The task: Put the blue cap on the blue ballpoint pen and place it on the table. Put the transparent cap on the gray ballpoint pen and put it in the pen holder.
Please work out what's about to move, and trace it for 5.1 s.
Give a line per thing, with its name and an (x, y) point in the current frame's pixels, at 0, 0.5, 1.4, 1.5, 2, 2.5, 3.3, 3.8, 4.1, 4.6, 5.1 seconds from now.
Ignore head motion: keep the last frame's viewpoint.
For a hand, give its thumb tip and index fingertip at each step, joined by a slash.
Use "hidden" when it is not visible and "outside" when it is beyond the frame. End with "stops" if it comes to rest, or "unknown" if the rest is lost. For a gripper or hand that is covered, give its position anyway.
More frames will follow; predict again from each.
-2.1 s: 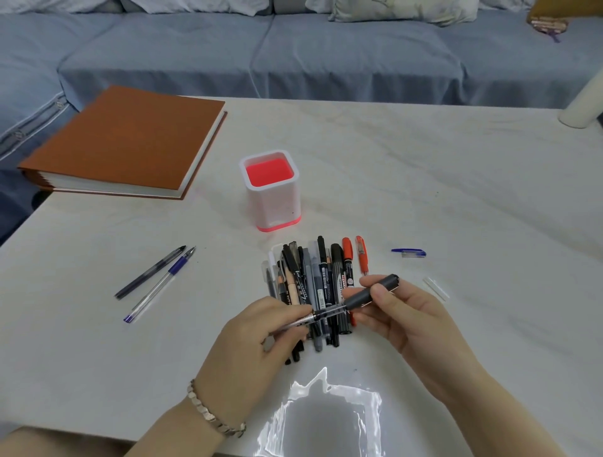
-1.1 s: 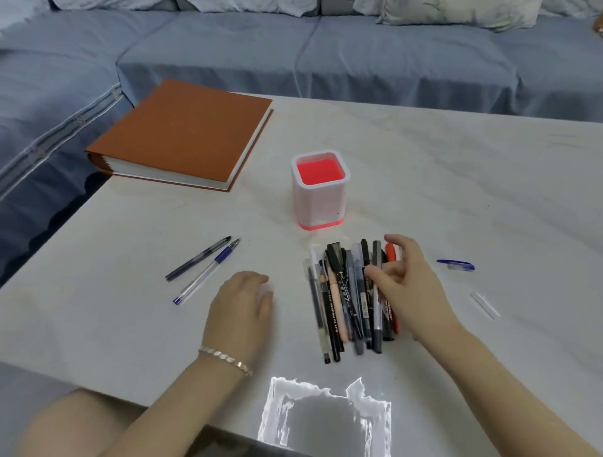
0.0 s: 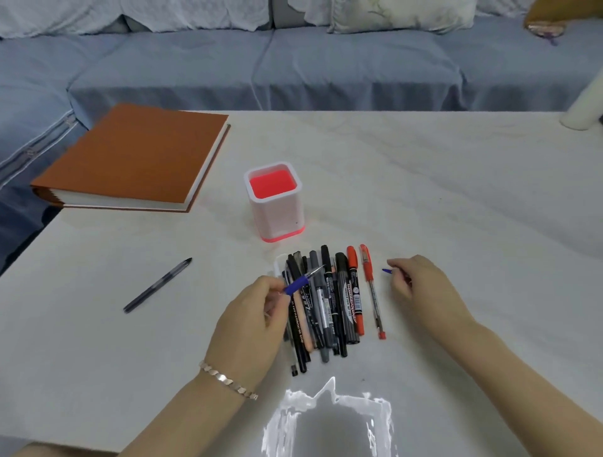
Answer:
blue ballpoint pen: (285, 292) (332, 313) (343, 316) (349, 316) (325, 314) (319, 305) (339, 300) stops
blue pen cap: (394, 272) (407, 282) (391, 296) (397, 295) (363, 289) (314, 255) (334, 259) stops
gray ballpoint pen: (158, 285) (158, 285) (158, 285) (158, 285) (158, 285) (160, 282) (302, 299) (326, 305) (329, 311) (331, 328) (336, 335)
transparent pen cap: (442, 296) (442, 296) (442, 296) (442, 296) (442, 296) (442, 296) (444, 295) (434, 297) (415, 309) (402, 314) (396, 310)
left hand: (286, 290)/(295, 291) (332, 317)/(343, 314) (349, 319)/(348, 311) (345, 312)/(354, 328) (320, 309)/(323, 321) (160, 294)/(160, 279) (298, 296)/(306, 283) (325, 304)/(338, 298) (330, 312)/(346, 306) (333, 331)/(354, 324) (338, 338)/(362, 334)
right hand: (398, 268)/(387, 263) (397, 276)/(384, 269) (377, 294)/(370, 294) (386, 292)/(371, 289) (344, 291)/(344, 276) (300, 275)/(295, 258) (439, 302)/(442, 287) (418, 307)/(422, 309) (398, 310)/(400, 308) (391, 314)/(389, 306) (402, 307)/(378, 301)

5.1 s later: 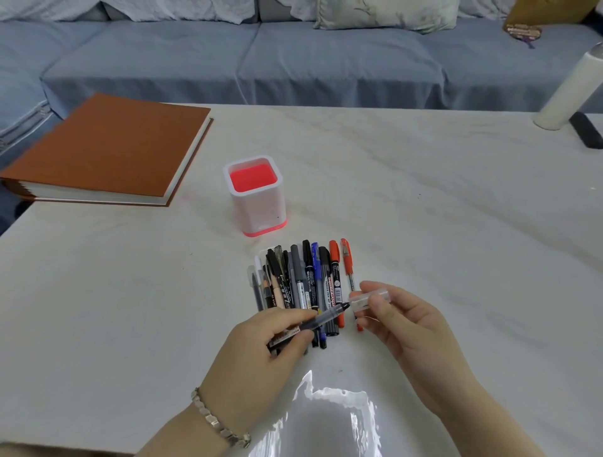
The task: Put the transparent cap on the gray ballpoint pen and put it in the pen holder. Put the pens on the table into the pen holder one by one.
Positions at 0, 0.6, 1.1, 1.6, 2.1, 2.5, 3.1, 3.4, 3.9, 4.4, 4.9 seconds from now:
blue ballpoint pen: (319, 293) (319, 293) (319, 293) (319, 293) (319, 293) (319, 293) (319, 293) (317, 289) (266, 194) (194, 246) (194, 246)
blue pen cap: (316, 253) (316, 253) (316, 253) (316, 253) (316, 253) (316, 253) (316, 253) (316, 246) (305, 142) (190, 220) (190, 220)
gray ballpoint pen: (309, 325) (330, 296) (292, 135) (205, 179) (209, 246) (213, 240) (213, 240) (213, 240) hidden hidden hidden
transparent pen cap: (369, 300) (373, 274) (332, 136) (220, 162) (237, 227) (237, 226) (237, 226) (237, 226) hidden hidden hidden
white and pink pen holder: (256, 196) (256, 196) (255, 191) (206, 206) (207, 267) (200, 268) stops
red marker and red pen: (344, 283) (344, 283) (344, 283) (344, 283) (342, 285) (283, 172) (193, 240) stops
thick black marker: (328, 289) (328, 289) (328, 289) (328, 289) (328, 289) (328, 289) (328, 289) (323, 289) (238, 182) (189, 228) (189, 228)
black pen and pencil pair: hidden hidden hidden hidden hidden hidden hidden (235, 284) (235, 284) (235, 284) (325, 288)
left hand: (314, 329)/(335, 323) (320, 303)/(332, 304) (243, 198)/(242, 178) (192, 224)/(195, 218) (203, 292)/(208, 280) (208, 285)/(210, 276) (205, 285)/(210, 273) stops
right hand: (374, 296)/(352, 292) (362, 268)/(351, 272) (316, 129)/(310, 122) (329, 216)/(341, 211) (335, 274)/(342, 262) (299, 167)/(293, 168) (309, 247)/(329, 241) (301, 270)/(312, 274) (249, 170)/(257, 167) (282, 234)/(298, 214) (335, 279)/(341, 278)

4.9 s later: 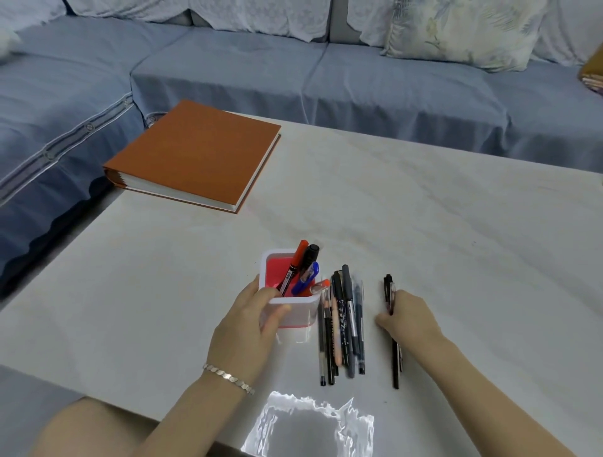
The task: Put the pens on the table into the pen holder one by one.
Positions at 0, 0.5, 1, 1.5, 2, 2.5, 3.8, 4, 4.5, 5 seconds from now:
silver ballpoint pen: (351, 312) (351, 312) (351, 312) (351, 312) (351, 312) hidden (563, 205) (511, 251) (462, 282) (445, 271)
black pen cap: (347, 279) (347, 279) (347, 279) (347, 279) (347, 279) hidden outside (550, 233) (474, 274) (452, 263)
blue ballpoint pen: (303, 283) (303, 283) (303, 283) (303, 283) (303, 283) (303, 283) (372, 222) (408, 246) (419, 259) (419, 259)
blue pen cap: (312, 270) (312, 270) (312, 270) (312, 270) (312, 270) (312, 270) (370, 209) (406, 234) (419, 251) (419, 251)
white and pink pen holder: (289, 289) (289, 289) (289, 289) (289, 289) (289, 289) (289, 289) (388, 273) (420, 293) (421, 308) (421, 308)
red marker and red pen: (294, 268) (294, 268) (294, 268) (294, 268) (294, 268) (294, 268) (384, 239) (419, 259) (431, 269) (431, 269)
thick black marker: (306, 263) (306, 263) (306, 263) (306, 263) (306, 263) (306, 263) (369, 243) (403, 264) (403, 285) (403, 285)
black pen and pencil pair: (394, 328) (311, 264) (313, 268) (313, 268) (313, 268) (313, 268) hidden hidden hidden hidden
clear gel pens: (360, 326) (360, 326) (360, 326) (365, 328) (373, 231) (320, 286) (391, 236) (426, 261) (425, 273) (425, 273)
gray and light blue pens: (352, 328) (352, 328) (352, 328) (352, 328) (352, 328) (352, 328) (552, 238) (522, 280) (492, 295) (471, 302)
left hand: (284, 300)/(283, 287) (282, 302)/(285, 290) (297, 304)/(263, 246) (316, 299)/(282, 235) (311, 301)/(287, 242) (311, 302)/(282, 244) (427, 285)/(390, 232) (455, 307)/(424, 252) (457, 326)/(425, 265) (418, 320)/(429, 256)
right hand: (386, 312)/(393, 313) (301, 255)/(303, 230) (363, 274)/(362, 264) (348, 309)/(369, 309) (373, 209)/(376, 210) (329, 262)/(322, 245) (533, 199)/(519, 236) (491, 252)/(495, 269) (453, 277)/(485, 244) (436, 277)/(478, 241)

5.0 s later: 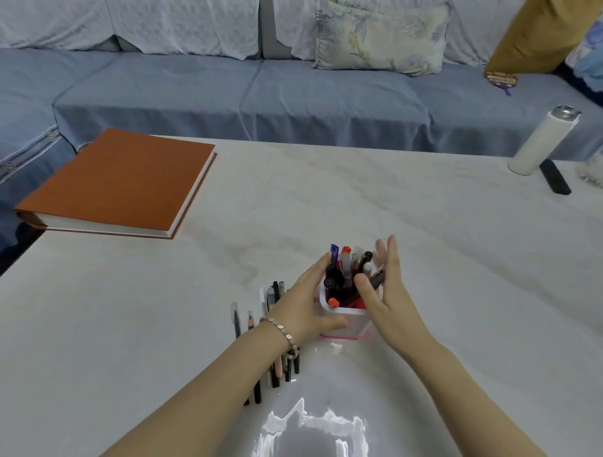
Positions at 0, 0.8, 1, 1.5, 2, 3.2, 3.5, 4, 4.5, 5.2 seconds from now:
pencil and clear gel pen: (245, 337) (257, 352) (241, 351) (325, 265) (335, 275) (344, 285) (344, 285) hidden hidden hidden
white pen and black pencil: (264, 331) (264, 331) (264, 331) (264, 331) (264, 331) (257, 325) (242, 280) (345, 261) (336, 277) (332, 282)
left hand: (346, 317)/(345, 255) (263, 323)/(251, 323) (249, 314)/(247, 320) (316, 242)/(319, 233) (332, 256)/(337, 225) (262, 318)/(256, 324) (251, 260)/(258, 263) (356, 261)/(365, 245) (340, 255)/(345, 247) (286, 325)/(264, 301)
right hand: (353, 274)/(387, 234) (331, 317)/(345, 265) (335, 317)/(350, 269) (332, 313)/(349, 272) (332, 309)/(347, 269) (331, 312)/(338, 280) (330, 313)/(340, 277) (333, 312)/(341, 284) (332, 314)/(351, 274) (333, 317)/(350, 286)

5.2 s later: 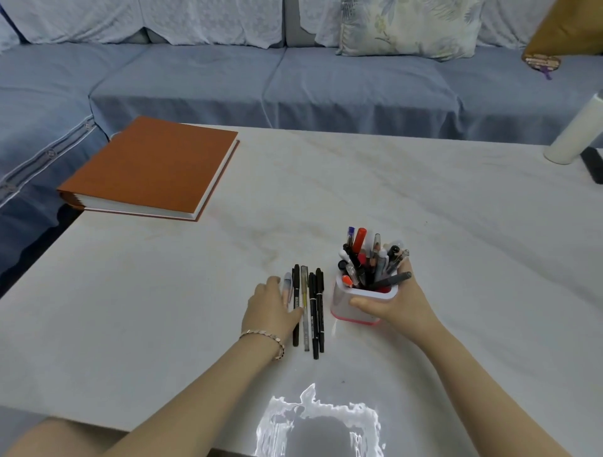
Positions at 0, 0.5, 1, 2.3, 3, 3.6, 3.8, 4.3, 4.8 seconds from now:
peach pen and black marker: (291, 307) (273, 252) (344, 245) (365, 268) stops
two black markers and clear pen: (314, 311) (314, 311) (314, 311) (314, 311) (293, 305) (336, 218) (327, 238) (342, 248) (349, 259)
left hand: (304, 306)/(282, 282) (281, 252)/(287, 249) (355, 249)/(356, 236) (353, 222)/(356, 200) (292, 300)/(285, 297) (343, 217)/(351, 211) (345, 233)/(351, 228) (350, 227)/(366, 196) (351, 235)/(343, 204)
right hand: (351, 297)/(368, 267) (352, 301)/(366, 263) (351, 299)/(370, 253) (354, 300)/(359, 262) (355, 303)/(364, 268) (351, 298)/(372, 250) (355, 296)/(376, 256) (355, 301)/(366, 265) (367, 302)/(379, 252)

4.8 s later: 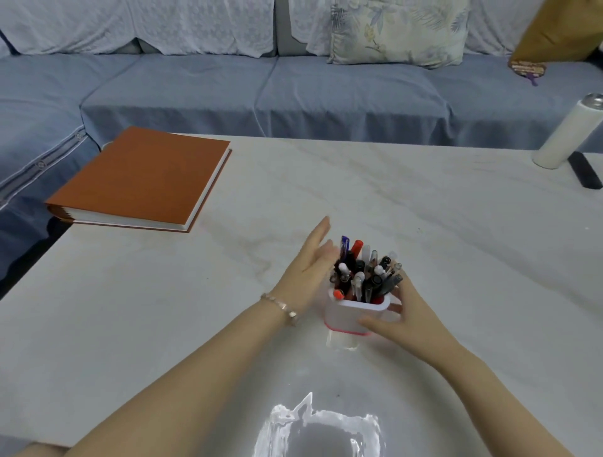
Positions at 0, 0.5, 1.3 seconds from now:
blue ballpoint pen: (344, 251) (332, 249) (210, 195)
blue pen cap: (345, 243) (331, 241) (206, 188)
white and pink pen holder: (356, 300) (349, 297) (226, 240)
red marker and red pen: (355, 252) (343, 248) (215, 193)
gray and light blue pens: (387, 282) (378, 277) (236, 215)
peach pen and black marker: (358, 284) (347, 278) hidden
two black markers and clear pen: (341, 270) (332, 270) (201, 219)
left hand: (342, 246)/(334, 214) (357, 314)/(350, 252) (212, 252)/(203, 202)
right hand: (361, 313)/(371, 263) (370, 312)/(363, 276) (332, 284)/(329, 275)

